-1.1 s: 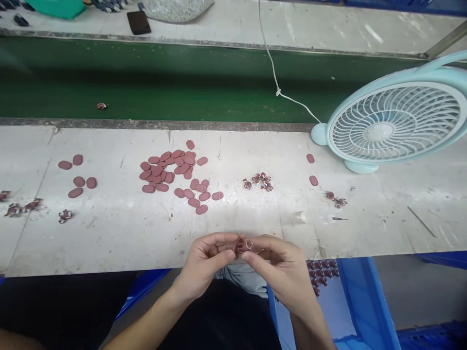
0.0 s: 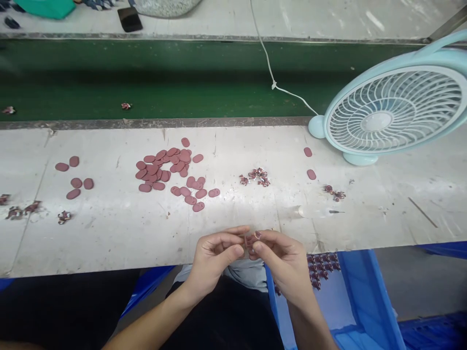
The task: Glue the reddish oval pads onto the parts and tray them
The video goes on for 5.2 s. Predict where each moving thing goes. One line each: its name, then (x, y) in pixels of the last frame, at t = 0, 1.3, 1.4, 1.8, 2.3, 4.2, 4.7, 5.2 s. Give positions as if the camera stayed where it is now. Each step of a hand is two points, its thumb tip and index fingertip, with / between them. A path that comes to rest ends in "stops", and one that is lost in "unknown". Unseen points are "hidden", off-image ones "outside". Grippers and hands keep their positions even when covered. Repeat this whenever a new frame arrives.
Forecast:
translucent glue bottle: (310, 211) (310, 211) (310, 211) (310, 211) (313, 245) hidden (315, 272) (327, 259)
reddish oval pad: (247, 244) (331, 287) hidden hidden hidden hidden hidden hidden
reddish oval pad: (214, 193) (224, 213) (223, 216) (252, 244) (245, 244) (244, 245) (244, 248) (241, 247)
small maroon and metal part: (254, 240) (334, 287) hidden hidden hidden hidden hidden hidden
left hand: (242, 245)/(243, 241) (224, 211)/(219, 208) (219, 212)/(220, 206) (243, 245)/(248, 233) (245, 253)/(247, 231) (243, 249)/(245, 237) (242, 255)/(244, 241) (239, 253)/(240, 240)
right hand: (256, 245)/(255, 238) (340, 281)/(340, 279) (346, 277)/(347, 276) (344, 214)/(310, 204) (309, 244)/(291, 235) unknown

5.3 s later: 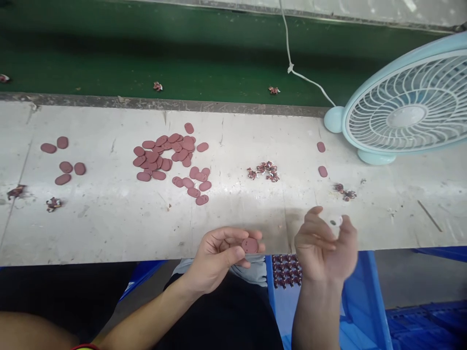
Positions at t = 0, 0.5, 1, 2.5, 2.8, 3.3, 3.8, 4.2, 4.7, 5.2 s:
reddish oval pad: (250, 246) (218, 220) (172, 208) (209, 234) (229, 250) (240, 251) (244, 249) (244, 247) (325, 255) (341, 285)
small maroon and metal part: (274, 90) (274, 90) hidden (216, 244) (236, 244) (243, 244) (246, 244) (247, 241) (335, 259) (345, 290)
left hand: (246, 248)/(248, 236) (213, 220)/(216, 211) (163, 207)/(173, 200) (204, 242)/(204, 228) (226, 255)/(223, 245) (236, 256)/(235, 257) (237, 256)/(238, 258) (238, 257)/(240, 257) (206, 206)/(209, 199) unknown
right hand: (341, 219)/(326, 206) (281, 131)/(273, 136) unknown

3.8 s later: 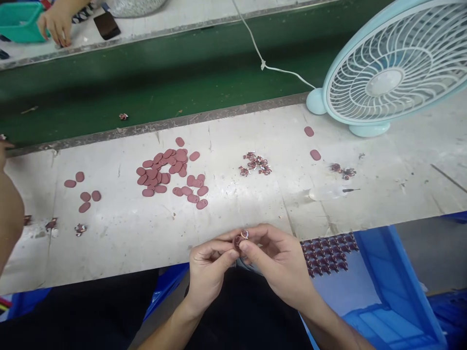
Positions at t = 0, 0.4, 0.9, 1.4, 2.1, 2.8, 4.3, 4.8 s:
translucent glue bottle: (323, 193) (323, 193) (323, 193) (323, 193) (323, 193) (337, 191) (305, 250) (295, 191)
reddish oval pad: (239, 242) (239, 240) (328, 238) (365, 269) (362, 258) hidden hidden hidden
reddish oval pad: (202, 204) (202, 204) hidden hidden (216, 230) (244, 240) (252, 242) (249, 240)
small maroon and metal part: (243, 237) (243, 234) (340, 240) (371, 274) (366, 263) hidden hidden hidden
left hand: (235, 250)/(235, 251) (237, 251)/(236, 250) (204, 209)/(207, 203) unknown
right hand: (242, 244)/(240, 238) (243, 242)/(242, 236) (343, 240)/(338, 235) (369, 265)/(370, 263) (367, 253)/(369, 251) (355, 181)/(332, 183) (281, 257)/(280, 232) (326, 192)/(311, 185)

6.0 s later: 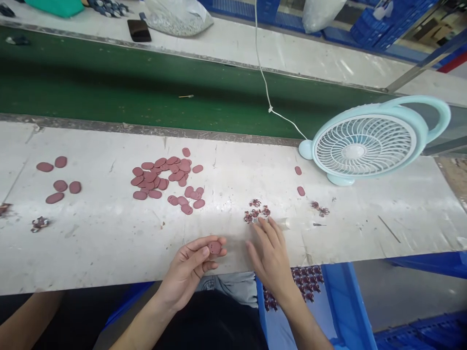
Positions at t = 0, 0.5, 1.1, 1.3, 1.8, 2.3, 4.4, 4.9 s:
reddish oval pad: (214, 248) (218, 248) (227, 254) (229, 257) (235, 261) (235, 260) (333, 300) hidden
small maroon and metal part: hidden (245, 228) (246, 257) (245, 257) (241, 259) (240, 258) (335, 304) hidden
left hand: (211, 247)/(218, 237) (216, 248)/(222, 238) (225, 259)/(227, 246) (228, 264)/(230, 249) (233, 270)/(234, 254) (233, 272)/(227, 262) unknown
right hand: (250, 243)/(251, 224) (247, 227)/(242, 226) (250, 263)/(249, 256) (249, 262)/(249, 250) (242, 263)/(241, 257) (242, 261)/(241, 257) (339, 296)/(338, 293) unknown

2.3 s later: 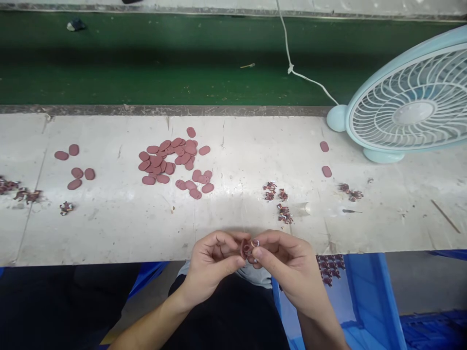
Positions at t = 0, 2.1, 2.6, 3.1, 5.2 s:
reddish oval pad: (246, 249) (357, 289) hidden hidden hidden
reddish oval pad: (208, 188) hidden hidden (207, 219) (252, 248)
small maroon and metal part: (252, 247) (360, 293) hidden hidden hidden
right hand: (254, 252)/(253, 246) (365, 286)/(365, 283) unknown

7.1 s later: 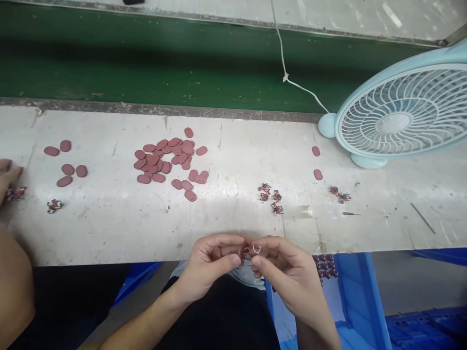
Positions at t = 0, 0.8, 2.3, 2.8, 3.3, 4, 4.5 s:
translucent glue bottle: (323, 212) (323, 212) (323, 212) (323, 212) (323, 212) (305, 257) hidden
reddish oval pad: (246, 252) (247, 247) (336, 291) (338, 288) hidden hidden hidden
reddish oval pad: hidden hidden hidden (200, 215) (221, 230) (252, 250) (250, 251)
small maroon and metal part: (254, 250) (255, 244) (345, 299) (347, 292) hidden hidden hidden
left hand: (241, 258)/(245, 242) (244, 253)/(243, 256) unknown
right hand: (253, 261)/(251, 247) (253, 252)/(253, 245) (341, 289)/(341, 286) (341, 279)/(343, 278) (362, 263)/(337, 256) (308, 263)/(299, 244) unknown

